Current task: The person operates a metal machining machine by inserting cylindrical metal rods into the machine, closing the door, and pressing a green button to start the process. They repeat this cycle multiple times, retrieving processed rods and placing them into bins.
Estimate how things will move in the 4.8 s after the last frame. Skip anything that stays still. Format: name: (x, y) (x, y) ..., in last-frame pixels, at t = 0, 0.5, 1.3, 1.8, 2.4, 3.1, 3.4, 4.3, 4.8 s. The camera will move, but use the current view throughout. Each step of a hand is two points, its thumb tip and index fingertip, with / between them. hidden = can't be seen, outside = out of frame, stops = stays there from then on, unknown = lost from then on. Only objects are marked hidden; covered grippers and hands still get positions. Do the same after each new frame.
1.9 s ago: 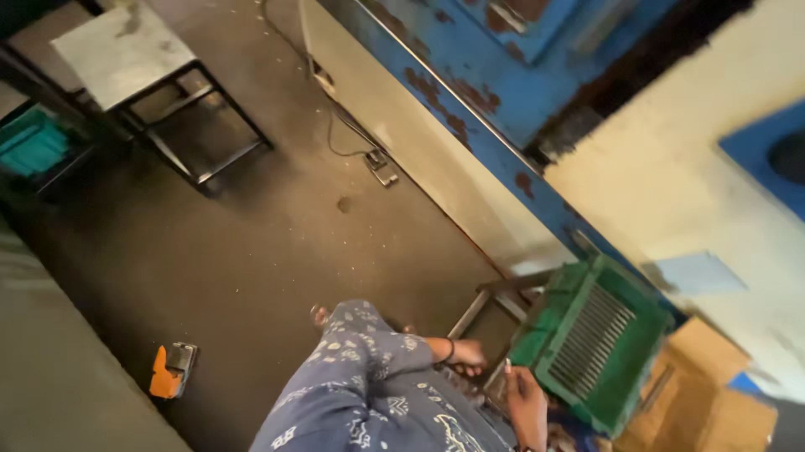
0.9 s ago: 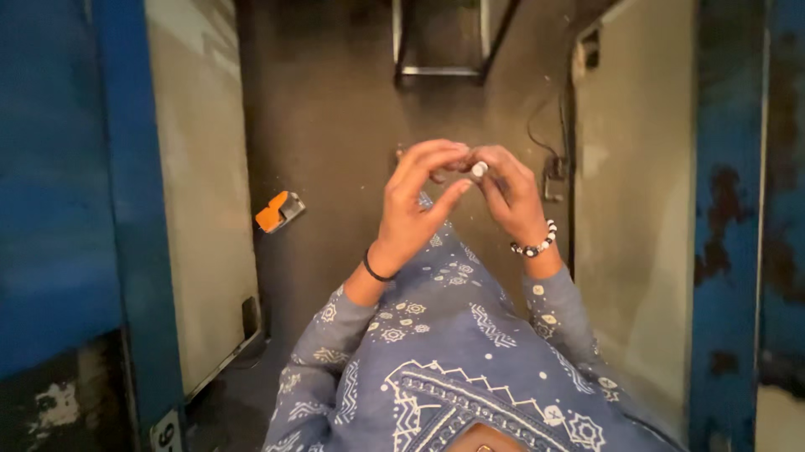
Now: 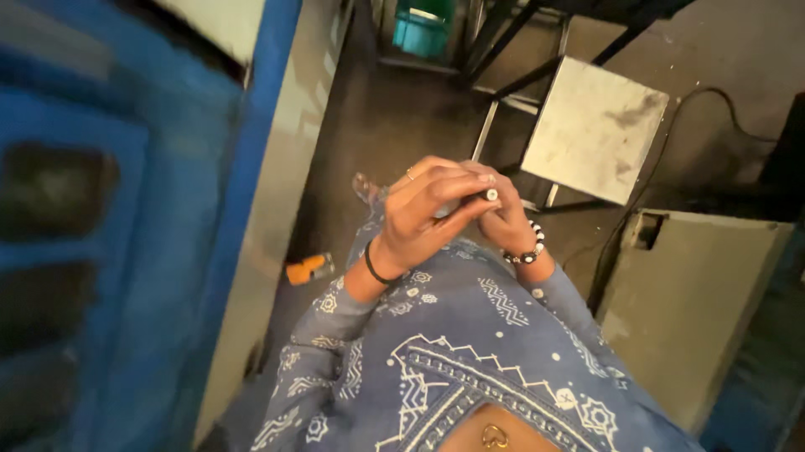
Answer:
cylindrical metal rod: (491, 196) (426, 34) outside outside (346, 66) outside (90, 44) (90, 47) (88, 33)
blue sliding machine door with windows and steel handle: (82, 264) (82, 264) (82, 264) (82, 264) (82, 264) (82, 264) outside outside outside
left hand: (493, 204)/(484, 181) (419, 7)/outside outside outside (266, 84)/(258, 79) (193, 99)/(188, 93) outside outside outside
right hand: (476, 201)/(464, 177) (428, 73)/(420, 63) outside outside (352, 58)/(345, 52) outside outside outside outside

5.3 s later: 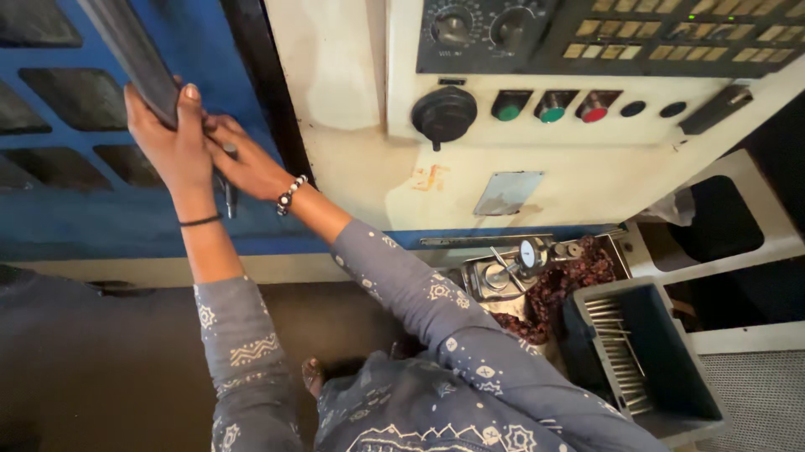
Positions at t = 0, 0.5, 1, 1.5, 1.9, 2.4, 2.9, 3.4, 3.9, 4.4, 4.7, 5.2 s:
cylindrical metal rod: (230, 186) (247, 151) (246, 146) (270, 141) (272, 147) (271, 147) (275, 164) (281, 157) (303, 127) (306, 123) stops
blue sliding machine door with windows and steel handle: (94, 107) (48, 107) (14, 113) (12, 118) (13, 124) (42, 115) (158, 84) (105, 103) (157, 147) (176, 176) (173, 180) (184, 184)
left hand: (190, 80)/(170, 78) (206, 85)/(185, 93) (198, 80)/(175, 80) (224, 82)/(201, 78) (232, 94)/(208, 86) (241, 97)/(217, 91) (248, 99)/(228, 106) (260, 93)/(235, 101) (276, 80)/(247, 76) (281, 76)/(256, 73) (281, 75)/(258, 72) (284, 76)/(269, 76)
right hand: (185, 132)/(176, 110) (211, 145)/(198, 126) (207, 136)/(199, 123) (239, 123)/(226, 113) (241, 127)/(231, 122) (240, 123)/(223, 104) (241, 127)/(225, 116) (246, 127)/(231, 114) (273, 112)/(259, 103) (278, 111)/(260, 100) stops

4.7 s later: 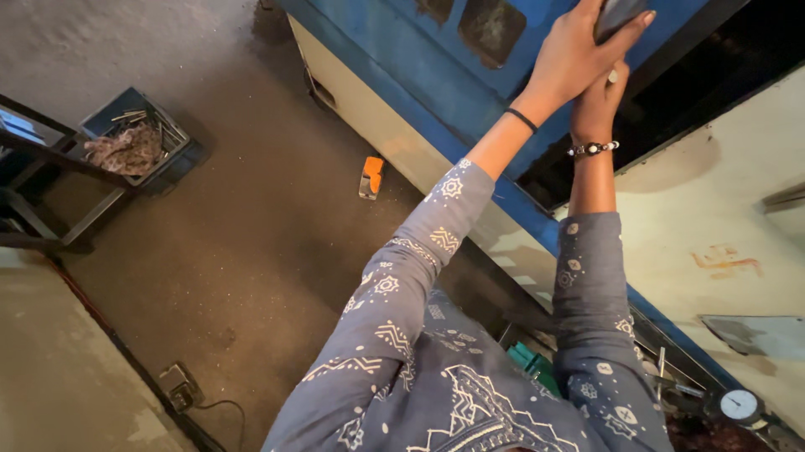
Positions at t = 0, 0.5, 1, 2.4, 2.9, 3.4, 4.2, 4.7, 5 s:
cylindrical metal rod: (613, 78) (615, 83) (603, 91) hidden hidden (514, 99) (515, 98) (438, 55) (455, 45)
blue sliding machine door with windows and steel handle: (478, 50) (483, 59) (470, 57) hidden hidden (512, 93) outside outside outside
left hand: (655, 17)/outside (657, 21)/(636, 9) (645, 34)/(615, 36) unknown
right hand: (602, 46)/(589, 26) (607, 48)/(592, 31) (599, 50)/(582, 43) unknown

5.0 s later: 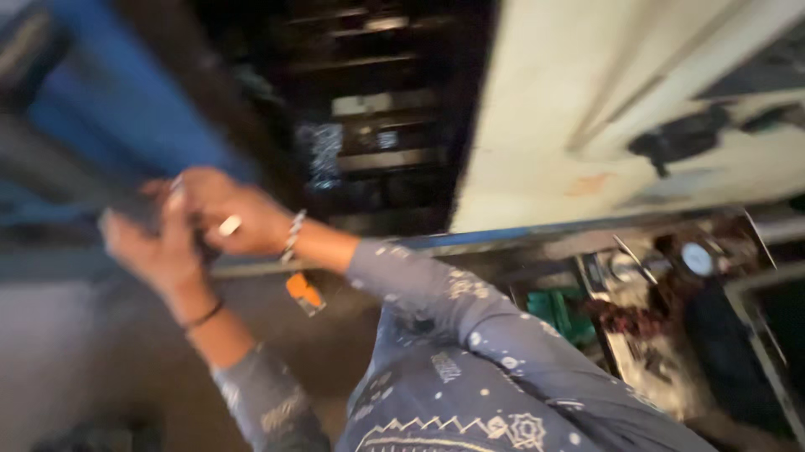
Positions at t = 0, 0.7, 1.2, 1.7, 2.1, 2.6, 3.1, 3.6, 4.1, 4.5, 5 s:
cylindrical metal rod: (230, 227) (228, 204) (235, 236) (260, 226) (331, 220) (387, 234) (388, 241) (379, 237) stops
blue sliding machine door with windows and steel handle: (101, 138) (42, 243) (20, 265) (89, 274) (288, 207) (312, 193) (291, 184) (225, 161) (228, 167) (230, 157) (235, 158)
left hand: (179, 196)/(133, 202) (180, 154)/(147, 149) (172, 150)/(131, 145) (220, 139)/(179, 140) (292, 155)/(261, 141) (356, 143)/(319, 117) (370, 141)/(347, 132) (387, 153)/(367, 145) (382, 160)/(364, 152) (375, 156)/(356, 147) (364, 159)/(345, 159)
right hand: (207, 228)/(170, 208) (186, 208)/(153, 175) (147, 217)/(119, 152) (198, 219)/(154, 156) (285, 227)/(259, 178) (331, 215)/(318, 143) (342, 209)/(322, 151) (371, 197)/(345, 153) (366, 202)/(348, 152) (372, 207)/(348, 155) (368, 214)/(342, 161)

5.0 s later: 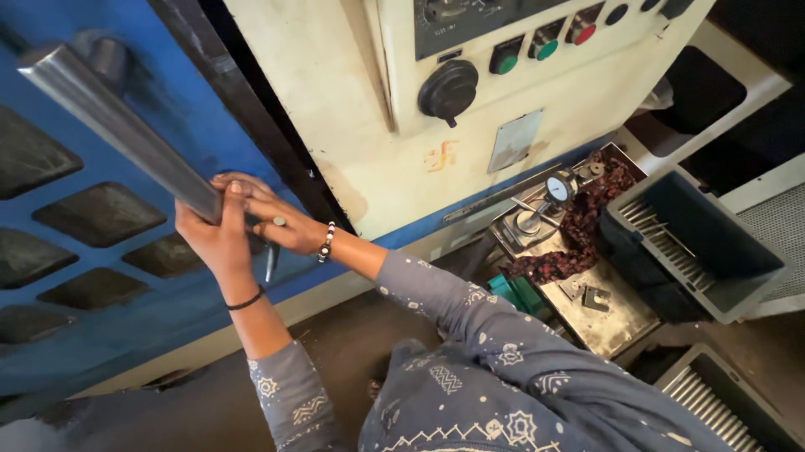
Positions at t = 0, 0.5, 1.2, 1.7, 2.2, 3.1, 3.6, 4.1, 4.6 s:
cylindrical metal rod: (274, 251) (278, 250) (295, 227) (283, 251) (284, 250) (285, 249) (284, 251) (285, 250) (293, 236)
blue sliding machine door with windows and steel handle: (107, 213) (104, 217) (76, 247) (157, 214) (154, 216) (138, 221) (135, 217) (126, 215) (109, 240)
left hand: (235, 184)/(219, 189) (236, 184)/(217, 187) (254, 165)/(238, 167) (245, 183)/(224, 181) (237, 186)/(222, 188) (242, 183)/(222, 183) (240, 185)/(220, 186) (238, 184)/(219, 189) (244, 171)/(226, 172)
right hand: (261, 233)/(218, 193) (263, 234)/(219, 198) (280, 204)/(250, 175) (260, 231)/(222, 194) (268, 235)/(224, 192) (269, 233)/(228, 193) (267, 233)/(227, 196) (264, 233)/(225, 195) (274, 219)/(235, 179)

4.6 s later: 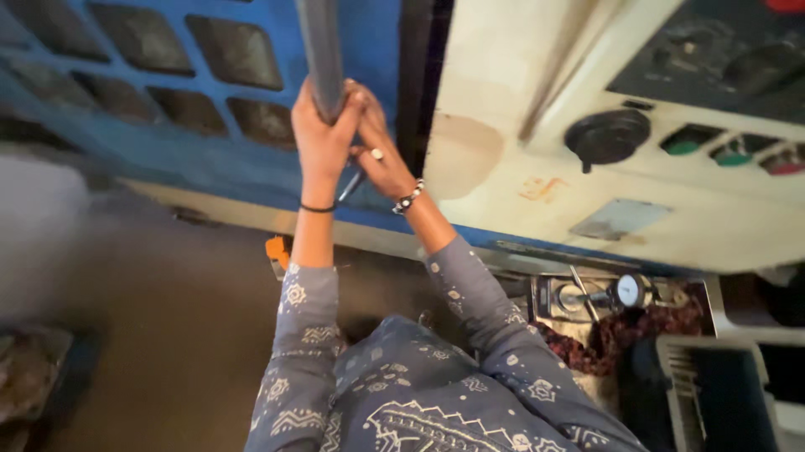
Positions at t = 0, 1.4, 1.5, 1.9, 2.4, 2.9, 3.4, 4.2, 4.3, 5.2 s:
cylindrical metal rod: (360, 177) (369, 161) (367, 166) (356, 178) (352, 181) (347, 180) (346, 182) (339, 185) (339, 185) (368, 177)
blue sliding machine door with windows and steel handle: (214, 82) (281, 149) (260, 148) (239, 94) (233, 66) (222, 66) (244, 77) (254, 87) (252, 86) (218, 72)
left hand: (358, 94)/(342, 85) (361, 91)/(346, 93) (356, 95)/(339, 94) (339, 108)/(318, 105) (336, 115)/(319, 109) (346, 114)/(327, 103) (348, 114)/(327, 100) (337, 117)/(311, 94) (337, 117)/(310, 94) (361, 123)/(346, 111)
right hand: (354, 152)/(345, 96) (365, 127)/(344, 100) (359, 136)/(338, 102) (339, 157)/(316, 116) (338, 161)/(319, 117) (340, 156)/(325, 123) (342, 156)/(325, 121) (332, 161)/(317, 117) (333, 163)/(317, 117) (365, 151)/(353, 117)

